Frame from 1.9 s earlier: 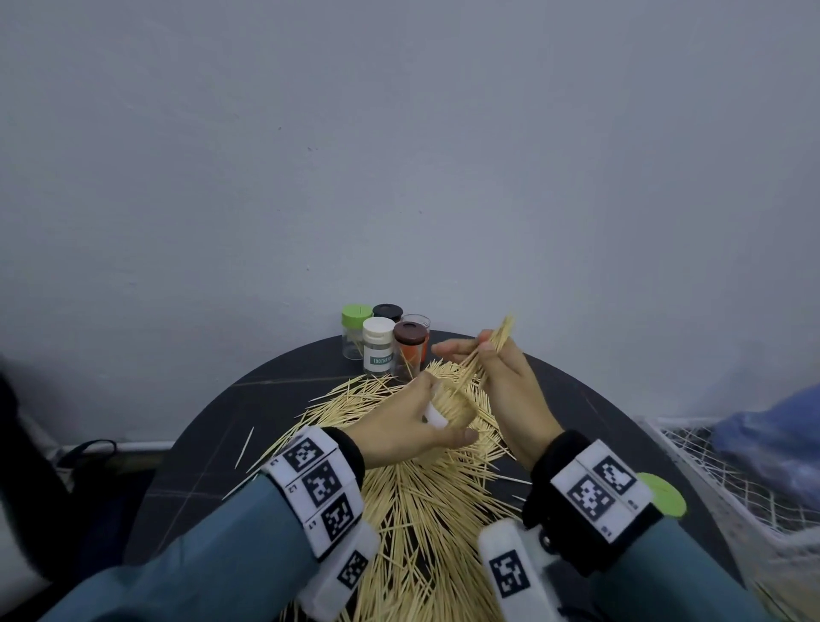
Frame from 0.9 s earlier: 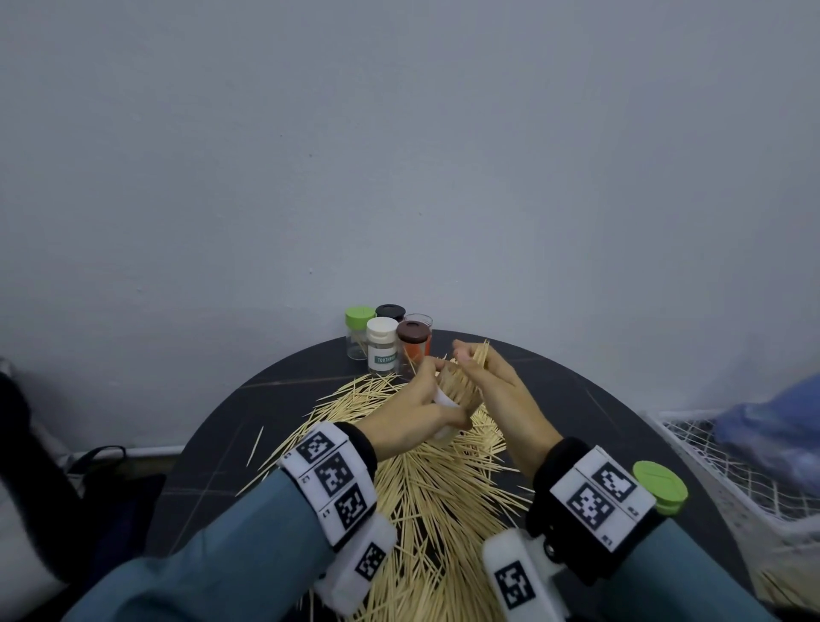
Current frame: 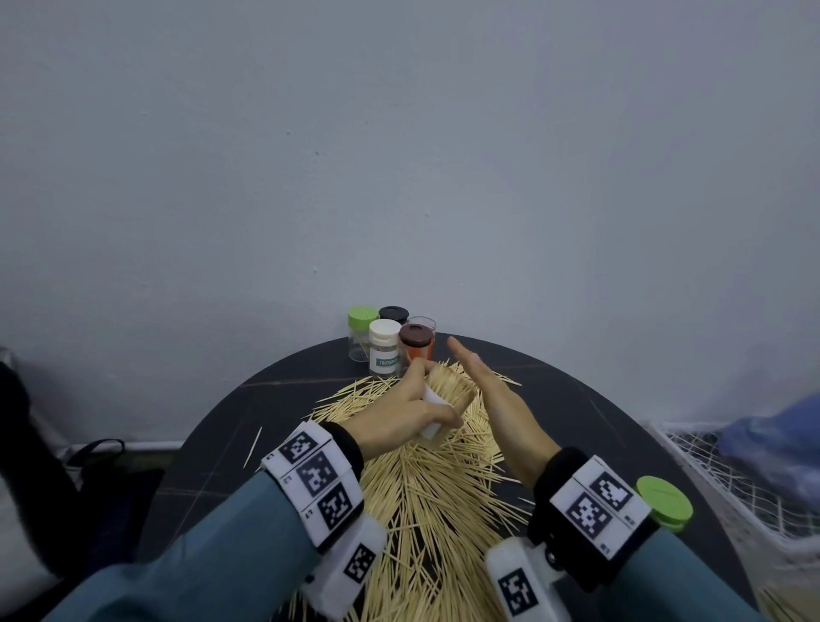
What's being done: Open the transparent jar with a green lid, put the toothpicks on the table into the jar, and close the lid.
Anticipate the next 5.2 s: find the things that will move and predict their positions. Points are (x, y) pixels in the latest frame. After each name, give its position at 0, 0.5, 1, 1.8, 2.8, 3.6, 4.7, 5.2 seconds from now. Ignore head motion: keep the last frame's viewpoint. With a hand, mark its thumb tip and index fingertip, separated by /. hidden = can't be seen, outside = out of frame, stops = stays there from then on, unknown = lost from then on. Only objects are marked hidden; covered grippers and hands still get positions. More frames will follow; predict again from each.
transparent jar with white label: (443, 403) (441, 404) (417, 376) (424, 378) (426, 399) (428, 409) stops
small bunch of toothpicks: hidden hidden hidden hidden (493, 374) (459, 360) (446, 377) (443, 378)
left hand: (460, 418)/(450, 372) (459, 424)/(454, 372) (436, 399)/(425, 350) (438, 402)/(430, 354) (441, 427)/(437, 374) (444, 435)/(438, 382) (447, 434)/(440, 382) (448, 428)/(437, 377)
right hand: (469, 350)/(447, 330) (454, 363)/(436, 357) (484, 398)/(508, 389) (465, 406)/(475, 400) (480, 371)/(482, 375) (450, 357)/(452, 358) (447, 378)/(450, 378) (470, 338)/(457, 349)

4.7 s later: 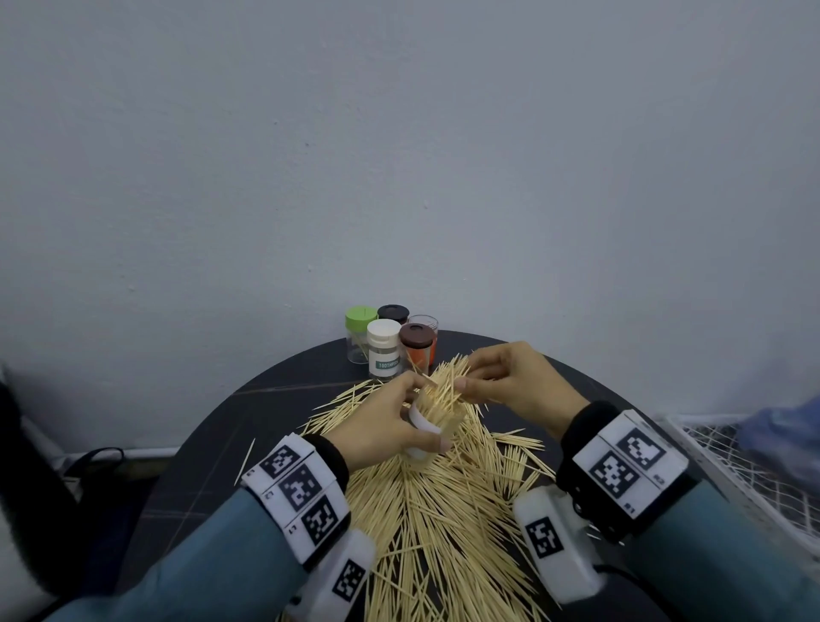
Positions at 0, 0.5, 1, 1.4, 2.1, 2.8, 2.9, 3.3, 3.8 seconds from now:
small bunch of toothpicks: (448, 383) (445, 384) (442, 374) (441, 371) (436, 372) (447, 388) (444, 387) (439, 382) hidden
left hand: (451, 445)/(442, 388) (451, 439)/(439, 383) (452, 428)/(432, 371) (452, 428)/(433, 376) (450, 425)/(433, 374) (457, 444)/(448, 385) (454, 439)/(444, 383) (450, 430)/(435, 382) (447, 424)/(434, 380)
right hand: (449, 384)/(452, 384) (473, 340)/(459, 353) (483, 341)/(477, 336) (445, 380)/(448, 362) (452, 361)/(440, 326) (441, 363)/(419, 363) (444, 362)/(426, 354) (444, 368)/(438, 354) (441, 368)/(433, 362)

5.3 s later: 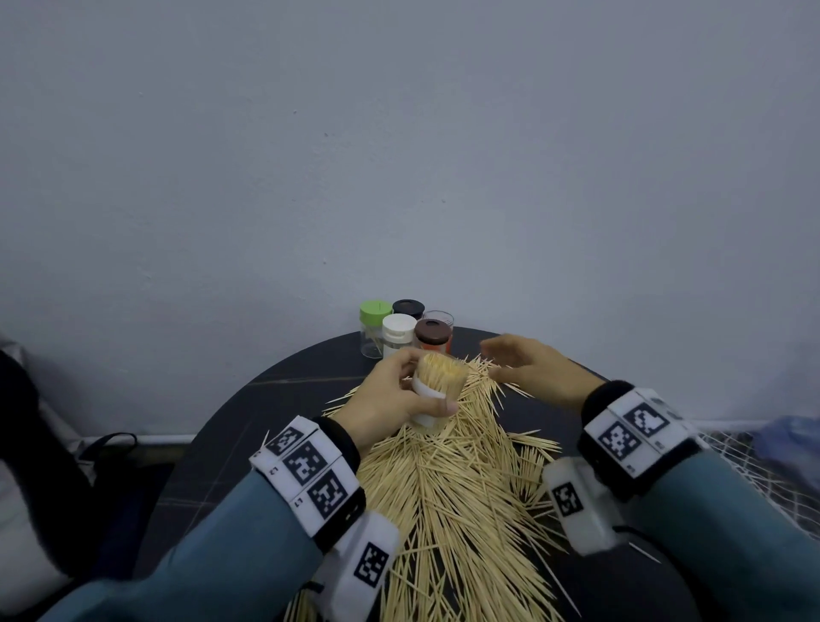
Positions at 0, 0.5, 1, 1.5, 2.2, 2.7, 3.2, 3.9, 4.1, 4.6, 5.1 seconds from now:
transparent jar with white label: (436, 389) (416, 350) (428, 358) (425, 373) (430, 375) (438, 388) (444, 402) (464, 412) stops
small bunch of toothpicks: hidden hidden hidden hidden hidden (502, 424) (508, 354) (500, 349) (495, 352) (487, 359) (488, 365)
left hand: (457, 407)/(442, 359) (430, 369)/(419, 326) (444, 379)/(430, 334) (445, 393)/(432, 341) (450, 393)/(437, 341) (458, 410)/(450, 356) (460, 427)/(456, 369) (477, 436)/(477, 377) (475, 432)/(480, 371) (475, 432)/(475, 375) (476, 437)/(477, 364)
right hand: (482, 373)/(473, 344) (484, 372)/(479, 343) (494, 388)/(492, 387) (496, 428)/(498, 396) (481, 416)/(485, 426) (495, 418)/(484, 416) (497, 355)/(493, 360) (497, 325)/(484, 331) (489, 332)/(476, 332) (493, 325)/(469, 343) (470, 355)/(479, 316)

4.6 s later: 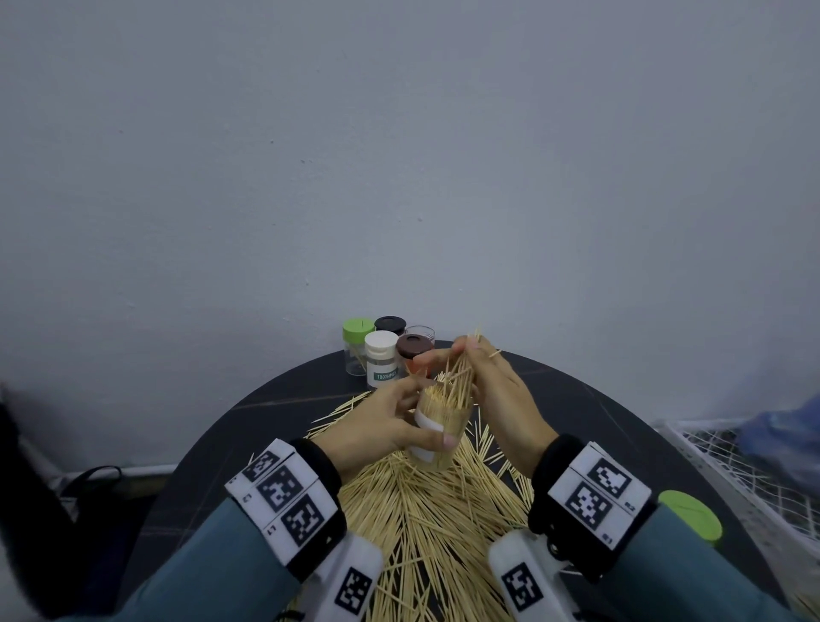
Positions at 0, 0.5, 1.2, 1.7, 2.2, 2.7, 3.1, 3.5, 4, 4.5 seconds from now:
transparent jar with white label: (439, 422) (442, 426) (424, 422) (430, 423) (425, 419) (418, 406) (414, 407) (408, 400) (408, 405) (408, 409)
small bunch of toothpicks: (461, 371) (463, 376) (448, 380) (443, 384) (444, 382) (430, 371) hidden hidden hidden hidden
left hand: (454, 442)/(452, 387) (456, 447)/(454, 376) (443, 442)/(442, 387) (446, 439)/(448, 383) (441, 434)/(446, 384) (436, 416)/(439, 377) (432, 420)/(434, 374) (425, 413)/(425, 368) stops
right hand: (466, 337)/(444, 355) (446, 367)/(452, 330) (455, 364)/(433, 345) (452, 355)/(438, 363) (458, 348)/(420, 363) (443, 365)/(422, 342) (430, 378)/(415, 343) (432, 378)/(412, 351) (424, 395)/(414, 348) (423, 382)/(420, 325)

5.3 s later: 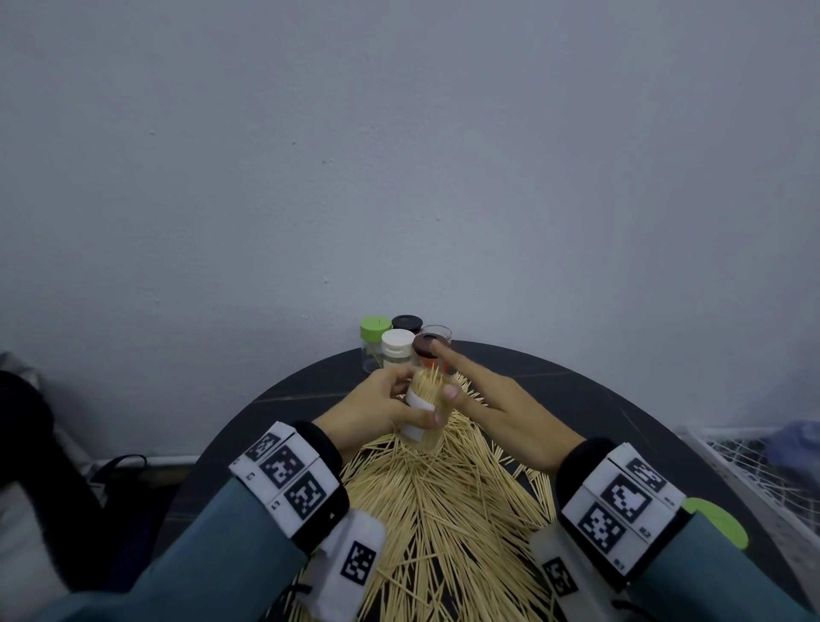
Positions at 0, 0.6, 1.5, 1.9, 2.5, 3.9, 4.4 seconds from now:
transparent jar with white label: (425, 409) (428, 411) (448, 414) (449, 415) (451, 421) (445, 428) (444, 433)
small bunch of toothpicks: hidden hidden hidden hidden (574, 540) (508, 377) (467, 377)
left hand: (443, 419)/(445, 373) (449, 421)/(449, 379) (468, 436)/(466, 388) (468, 438)/(464, 389) (468, 444)/(463, 390) (459, 452)/(460, 396) (461, 449)/(456, 394)
right hand: (440, 385)/(429, 339) (449, 400)/(434, 354) (573, 576)/(569, 502) (551, 538)/(558, 498) (540, 516)/(550, 507) (493, 372)/(501, 374) (451, 384)/(451, 376)

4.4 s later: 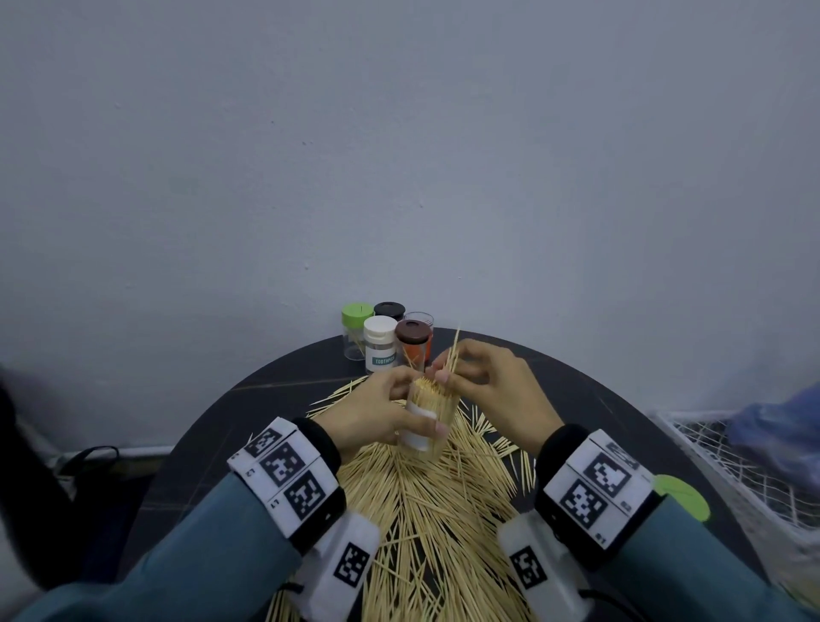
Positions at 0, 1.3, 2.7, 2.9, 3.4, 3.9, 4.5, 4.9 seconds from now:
transparent jar with white label: (427, 418) (421, 411) (587, 412) (590, 416) (482, 384) (470, 396) stops
green jar lid: (680, 498) (680, 498) (697, 511) (683, 495) (547, 362) (520, 369) stops
small bunch of toothpicks: (450, 363) (434, 381) hidden hidden hidden hidden hidden hidden
left hand: (443, 433)/(438, 380) (441, 422)/(433, 373) (618, 434)/(596, 375) (617, 436)/(597, 379) (502, 396)/(493, 355) (490, 405)/(481, 366) (491, 406)/(487, 378) (489, 406)/(486, 370)
right hand: (434, 370)/(434, 362) (437, 378)/(418, 349) (666, 519)/(633, 468) (646, 480)/(622, 454) (505, 333)/(486, 335) (484, 348)/(467, 345) (488, 352)/(466, 347) (480, 353)/(468, 357)

